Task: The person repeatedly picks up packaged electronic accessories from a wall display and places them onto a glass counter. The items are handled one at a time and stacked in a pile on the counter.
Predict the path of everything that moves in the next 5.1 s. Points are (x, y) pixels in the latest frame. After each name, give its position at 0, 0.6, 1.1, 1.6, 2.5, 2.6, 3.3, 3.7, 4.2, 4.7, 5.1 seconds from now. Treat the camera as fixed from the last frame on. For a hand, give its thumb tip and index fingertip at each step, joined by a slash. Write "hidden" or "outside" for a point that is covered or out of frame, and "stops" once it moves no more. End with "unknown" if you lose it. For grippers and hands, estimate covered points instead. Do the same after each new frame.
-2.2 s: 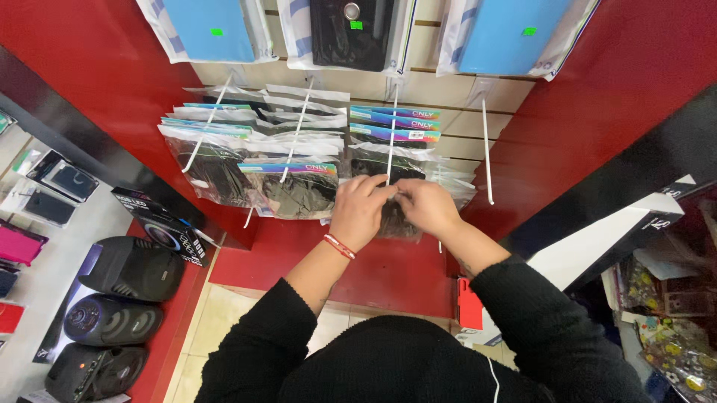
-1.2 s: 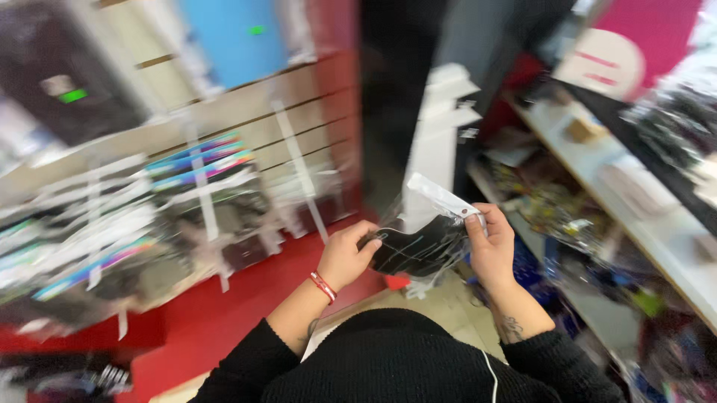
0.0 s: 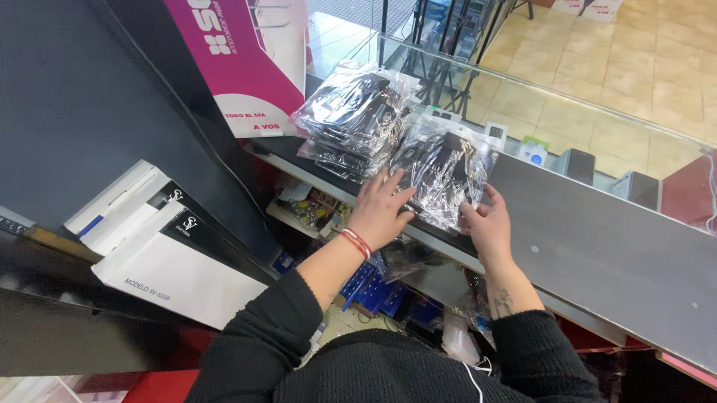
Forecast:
bagged black armband with white header: outside outside outside outside outside outside outside outside (199, 381) (407, 232) (439, 164)
left hand: (411, 216)/(413, 190) (394, 219)/(389, 192) (262, 321)/(262, 304) outside outside outside outside outside (176, 358)/(179, 346) (329, 281)/(328, 256) (416, 259)/(424, 220)
right hand: (465, 205)/(489, 188) (458, 200)/(460, 188) (300, 306)/(289, 298) outside outside outside outside outside (248, 370)/(261, 310) (436, 236)/(440, 226) (470, 164)/(473, 164)

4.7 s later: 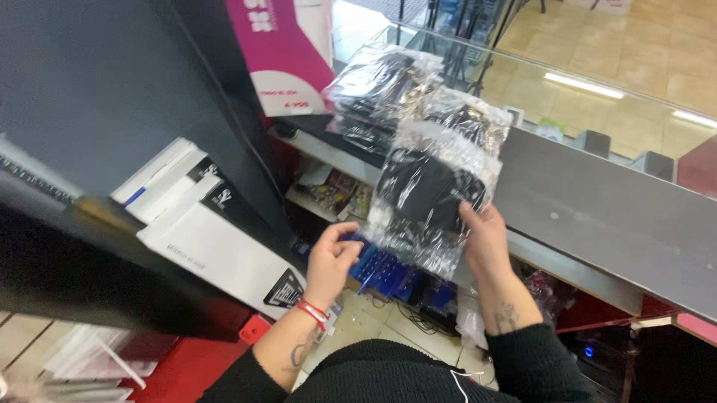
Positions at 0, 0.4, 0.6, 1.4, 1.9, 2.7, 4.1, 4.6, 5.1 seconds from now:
bagged black armband with white header: (432, 197) (455, 144) (452, 137) stops
black armband in clear bag: outside outside outside outside outside outside outside (193, 352) (405, 216)
left hand: (356, 247)/(355, 225) (438, 228)/(445, 191) (438, 215)/(444, 174) (302, 289)/(302, 265) outside outside outside outside (287, 277)/(297, 273)
right hand: (458, 204)/(461, 196) (487, 143)/(489, 145) (481, 138)/(489, 141) (357, 227)/(340, 215) outside outside outside (226, 321)/(220, 309) (443, 217)/(446, 205)

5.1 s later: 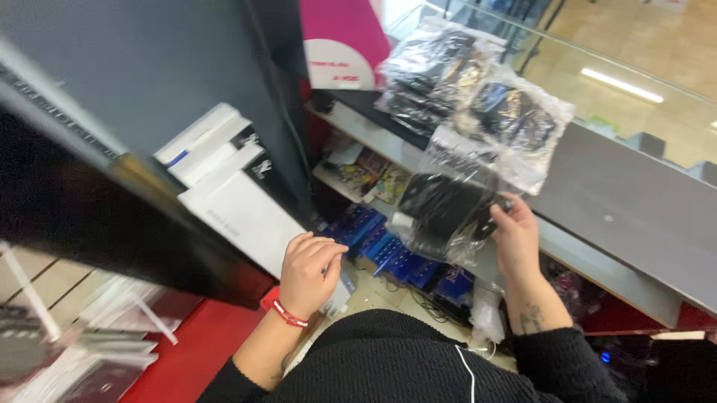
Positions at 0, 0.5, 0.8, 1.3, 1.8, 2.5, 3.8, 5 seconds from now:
black armband in clear bag: (454, 204) (505, 125) (500, 110) (513, 104) (517, 92) hidden hidden hidden
bagged armband with rainbow header and barcode sticker: outside outside outside outside outside outside (11, 337) outside
left hand: (337, 254)/(347, 251) (389, 229)/(398, 226) (379, 232)/(388, 228) (362, 243)/(371, 241) (326, 270)/(337, 269) (174, 380)/(187, 373) outside outside
right hand: (493, 209)/(497, 197) (544, 124)/(544, 117) (559, 121)/(554, 119) (524, 134)/(532, 114) (514, 122)/(509, 109) (289, 274)/(273, 258) (47, 331)/(57, 300) (27, 378)/(9, 376)

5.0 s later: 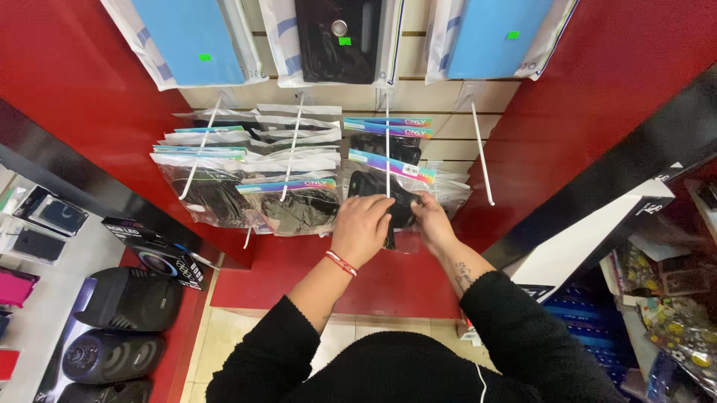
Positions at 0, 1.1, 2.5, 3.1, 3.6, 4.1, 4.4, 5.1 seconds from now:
bagged armband with rainbow header and barcode sticker: (387, 195) (424, 255) outside outside outside hidden hidden hidden
left hand: (388, 216)/(394, 202) (392, 225)/(396, 218) outside outside outside (665, 368)/(684, 354) (527, 336)/(537, 320) (399, 246)/(405, 217)
right hand: (408, 203)/(404, 194) (447, 263)/(442, 249) outside outside outside outside/(715, 359) (565, 330)/(549, 317) (405, 150)/(399, 127)

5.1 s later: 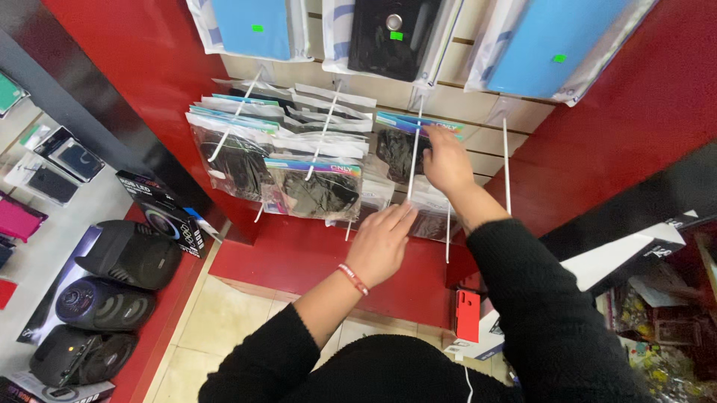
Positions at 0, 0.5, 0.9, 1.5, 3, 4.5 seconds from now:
bagged black armband with rainbow ONLY header: (410, 152) (402, 158) (402, 214) (406, 218) (487, 296) outside
left hand: (405, 239)/(416, 213) (400, 231)/(417, 207) (395, 234)/(415, 205) (393, 235)/(411, 203) (455, 271)/(458, 268) outside
right hand: (425, 150)/(423, 127) (421, 145)/(415, 141) (418, 196)/(408, 185) (421, 231)/(416, 221) (542, 320)/(543, 306) outside

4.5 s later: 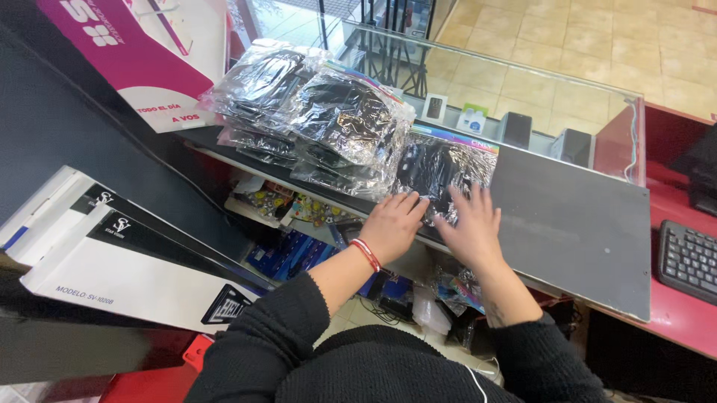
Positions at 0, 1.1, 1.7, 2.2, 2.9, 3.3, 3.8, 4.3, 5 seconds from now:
bagged black armband with rainbow ONLY header: (444, 174) hidden hidden hidden hidden hidden hidden hidden (400, 216)
bagged blue-striped armband with rainbow ONLY header: outside outside outside outside outside outside outside outside (196, 338)
left hand: (420, 225)/(427, 199) (142, 401)/(146, 385) outside outside outside outside outside outside (116, 386)/(116, 380)
right hand: (434, 217)/(450, 188) (186, 370)/(165, 368) outside outside outside outside outside outside (234, 369)/(249, 323)

